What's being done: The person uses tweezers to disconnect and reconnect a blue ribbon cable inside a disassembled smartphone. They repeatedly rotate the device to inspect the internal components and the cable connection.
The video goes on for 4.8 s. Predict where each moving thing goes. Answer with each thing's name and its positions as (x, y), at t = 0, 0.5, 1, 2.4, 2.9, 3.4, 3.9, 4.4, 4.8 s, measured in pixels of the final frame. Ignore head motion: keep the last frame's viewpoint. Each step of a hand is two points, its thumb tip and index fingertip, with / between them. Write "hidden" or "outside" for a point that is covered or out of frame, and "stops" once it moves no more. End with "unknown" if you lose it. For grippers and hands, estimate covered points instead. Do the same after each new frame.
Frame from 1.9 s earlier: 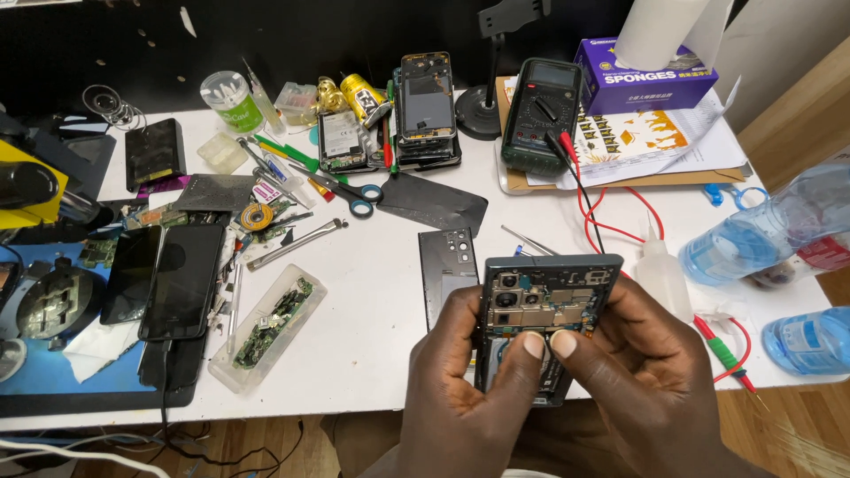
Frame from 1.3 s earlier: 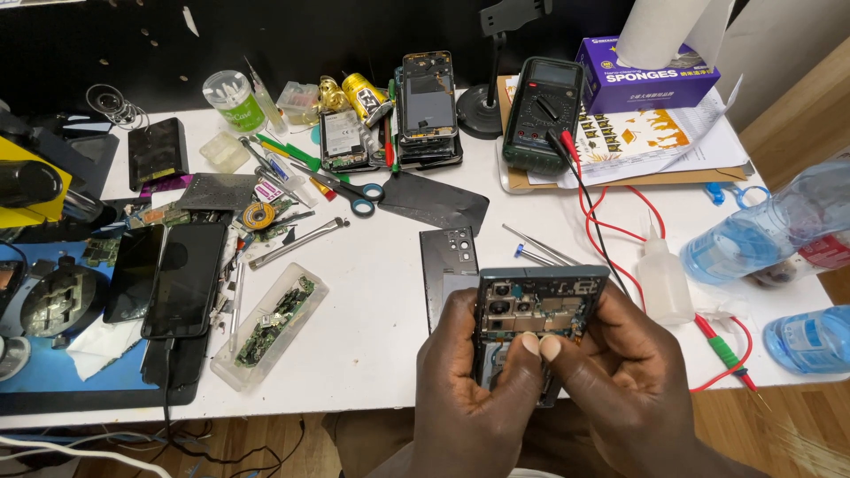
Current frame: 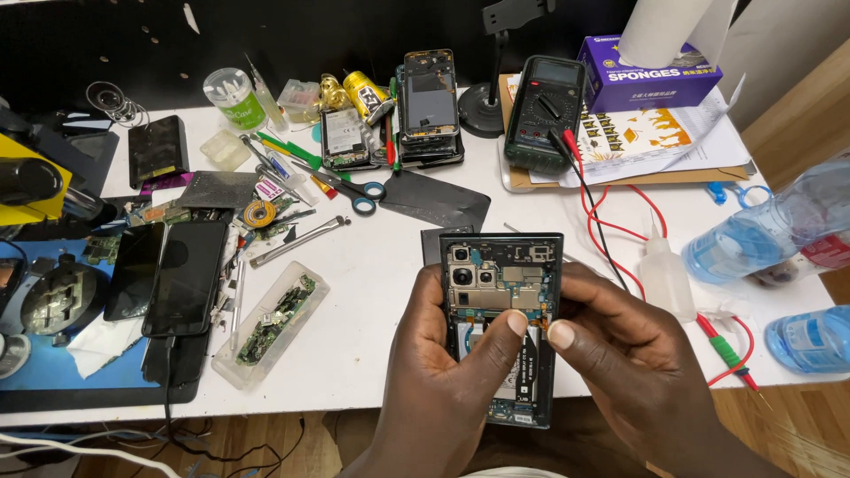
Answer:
opened smartphone with exposed battery: (502, 332) (512, 340) (510, 346) (501, 345) (522, 342) (519, 338) (523, 342) (526, 340) (432, 281)
left hand: (520, 315)/(501, 276) (535, 328)/(511, 270) (537, 333)/(512, 270) (537, 335)/(507, 275) (524, 328)/(530, 280) (517, 312)/(523, 272) (511, 318)/(531, 280) (515, 316)/(530, 296) (415, 256)/(426, 218)
right hand: (557, 338)/(538, 278) (555, 346)/(543, 294) (562, 351)/(531, 290) (539, 347)/(519, 295) (546, 318)/(520, 284) (537, 313)/(514, 286) (537, 317)/(518, 280) (528, 319)/(518, 278) (536, 270)/(526, 246)

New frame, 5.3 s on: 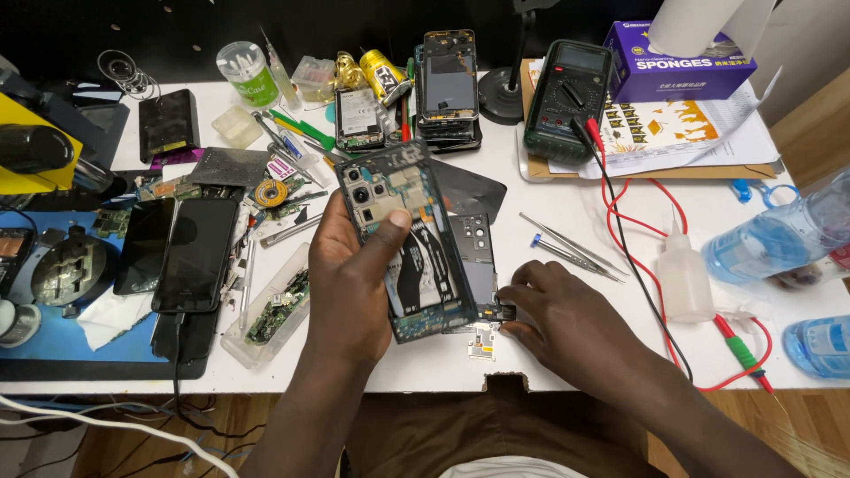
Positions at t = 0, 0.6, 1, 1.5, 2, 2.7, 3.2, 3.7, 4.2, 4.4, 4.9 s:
opened smartphone with exposed battery: (406, 244) (434, 249) (443, 228) (472, 231) (448, 220) (459, 230) (455, 227) (460, 227) (479, 220) (493, 235) (508, 248)
small black speaker module: (495, 312) (512, 305) (490, 294) (510, 282) (530, 269) (520, 272) (515, 278) (526, 277) (612, 265) (659, 281) (615, 372)
left hand: (403, 213)/(387, 167) (418, 234)/(408, 208) (418, 216)/(441, 183) (450, 268)/(465, 187) (472, 261)/(459, 203) (474, 261)/(468, 213) (466, 258)/(461, 207) (474, 259)/(470, 203) (489, 341)/(485, 199) (503, 359)/(496, 201) (518, 371)/(513, 229)
right hand: (504, 328)/(501, 302) (510, 314)/(515, 300) (514, 296)/(503, 291) (527, 294)/(521, 303) (542, 270)/(529, 255) (506, 283)/(505, 265) (490, 301)/(482, 274) (514, 288)/(510, 267) (628, 268)/(641, 257) (675, 290)/(715, 271) (624, 372)/(667, 359)

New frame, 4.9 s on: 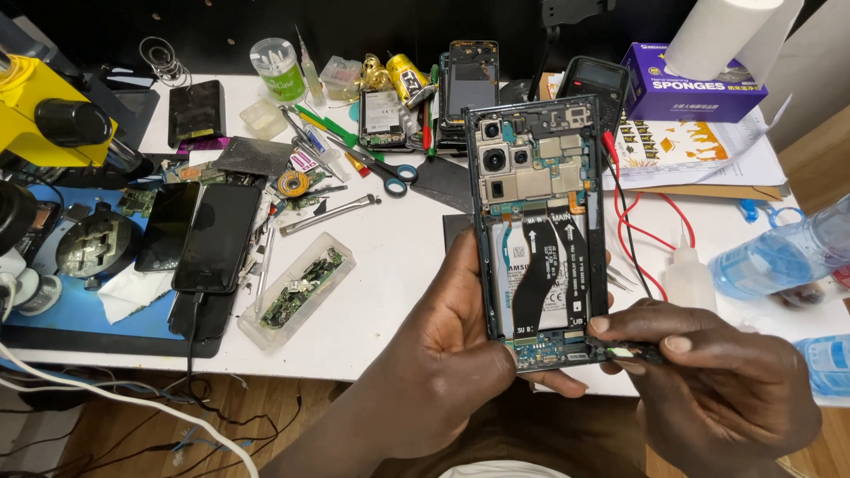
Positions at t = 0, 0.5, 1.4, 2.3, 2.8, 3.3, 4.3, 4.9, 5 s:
opened smartphone with exposed battery: (539, 234) (560, 241) (601, 293) (511, 231) (588, 294) (607, 301) (627, 341) (621, 337) (620, 334)
small black speaker module: (635, 352) (694, 307) (719, 336) (641, 303) hidden hidden (564, 258) stops
metal tweezers: (622, 276) (622, 276) (622, 276) (622, 276) hidden hidden (782, 349) (718, 360) (716, 354)
left hand: (545, 346)/(544, 218) (553, 353)/(566, 232) (554, 371)/(608, 285) (524, 263)/(518, 212) (592, 353)/(604, 264) (611, 366)/(621, 260) (648, 431)/(634, 306) (643, 431)/(620, 293) (643, 427)/(622, 292)
right hand: (638, 361)/(681, 348) (663, 320)/(710, 273) (609, 306)/(620, 302) (575, 297)/(590, 292) (604, 310)/(598, 312) (632, 256)/(631, 250) (826, 386)/(798, 422) (751, 400)/(723, 367) (749, 393)/(710, 358)

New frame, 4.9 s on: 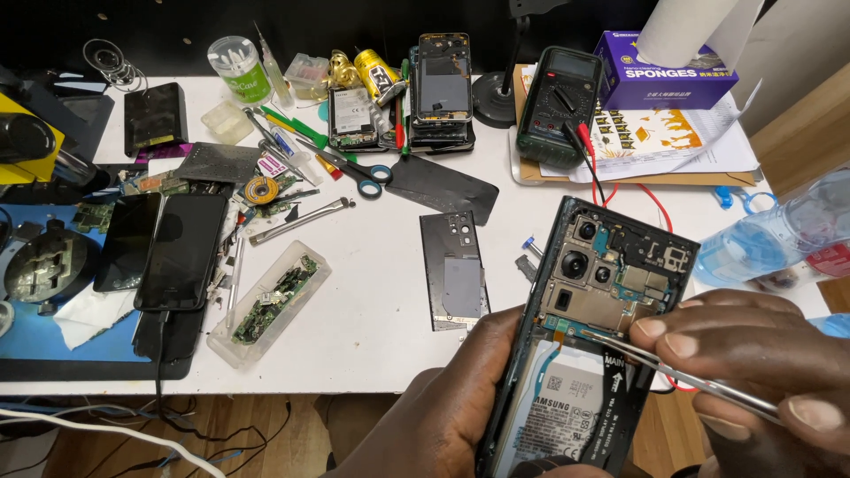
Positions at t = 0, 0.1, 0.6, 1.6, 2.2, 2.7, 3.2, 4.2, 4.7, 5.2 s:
opened smartphone with exposed battery: (591, 352) (590, 348) (597, 349) (610, 362) (613, 358) (615, 355) (609, 352) (606, 334) stops
metal tweezers: (691, 378) (688, 374) (690, 378) (703, 394) (701, 390) (705, 389) (701, 386) (690, 367) stops
left hand: (613, 465)/(591, 299) (613, 460)/(593, 298) (595, 471)/(586, 301) outside/(587, 310) (597, 477)/(592, 309) outside/(589, 296) (601, 469)/(594, 294) (605, 455)/(597, 300) (613, 454)/(606, 302) (618, 444)/(613, 296)
right hand: (728, 401)/(699, 367) (726, 395)/(687, 358) (723, 413)/(768, 399) (735, 422)/(802, 423) (738, 428)/(796, 420) (727, 422)/(774, 409) (746, 419)/(796, 421) (719, 376)/(696, 357) stops

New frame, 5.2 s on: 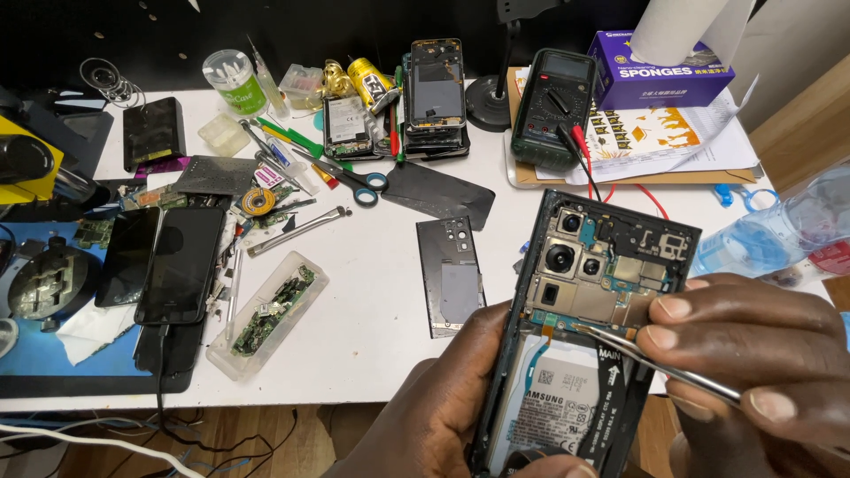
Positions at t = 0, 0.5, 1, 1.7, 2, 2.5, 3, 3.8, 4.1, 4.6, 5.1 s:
opened smartphone with exposed battery: (587, 343) (505, 293) (514, 297) (585, 336) (603, 357) (619, 374) (587, 347) (570, 347) (577, 343) (528, 300) (403, 235)
metal tweezers: (669, 370) (737, 334) (667, 297) (579, 250) stops
left hand: (589, 460)/(595, 304) (491, 302)/(516, 240) (496, 328)/(518, 243) (557, 373)/(552, 316) (559, 387)/(561, 337) (556, 403)/(564, 346) (545, 374)/(544, 325) (532, 366)/(526, 334) (535, 365)/(527, 332) (521, 303)/(525, 288) (399, 216)/(396, 188)
right hand: (705, 377)/(683, 361) (720, 294)/(661, 321) (591, 263)/(603, 263) (591, 368)/(609, 360) (590, 388)/(600, 358) (591, 414)/(599, 357) (566, 384)/(567, 367) (551, 398)/(547, 379) (563, 386)/(556, 376) (542, 335)/(574, 309) (552, 281)/(560, 280)

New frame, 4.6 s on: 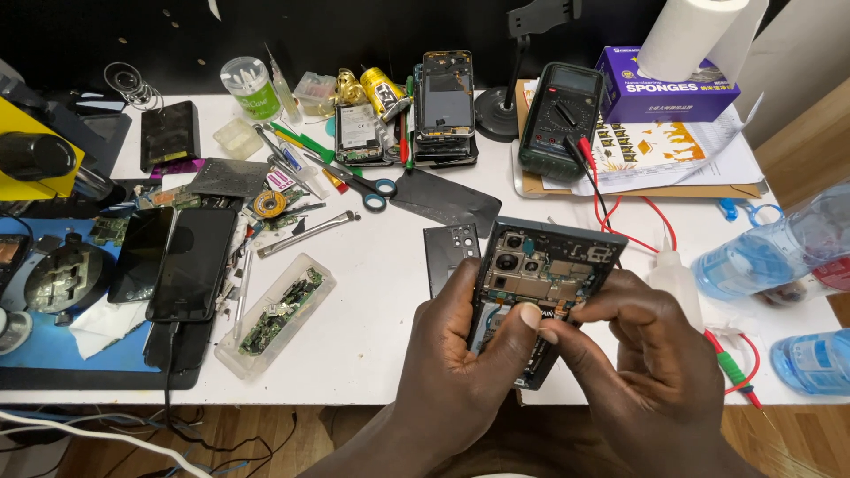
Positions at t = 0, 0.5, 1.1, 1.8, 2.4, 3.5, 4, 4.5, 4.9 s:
opened smartphone with exposed battery: (538, 303) (416, 238) (459, 240) (500, 250) (487, 239) (512, 222) (534, 223) (526, 222) (567, 225)
small black speaker module: (537, 287) (537, 287) (526, 309) (514, 335) (510, 332) (537, 320) stops
left hand: (532, 304)/(536, 291) (412, 219)/(409, 193) (443, 263)/(456, 209) (492, 302)/(510, 234) (500, 321)/(496, 221) (513, 313)/(505, 205) (516, 332)/(501, 214) (519, 322)/(488, 206) (538, 336)/(536, 243)
right hand: (551, 338)/(583, 313) (559, 287)/(567, 287) (543, 297)/(561, 283) (569, 348)/(562, 333) (565, 333)/(555, 304) (578, 306)/(568, 275) (573, 315)/(552, 265) (566, 310)/(551, 272) (560, 317)/(567, 280)

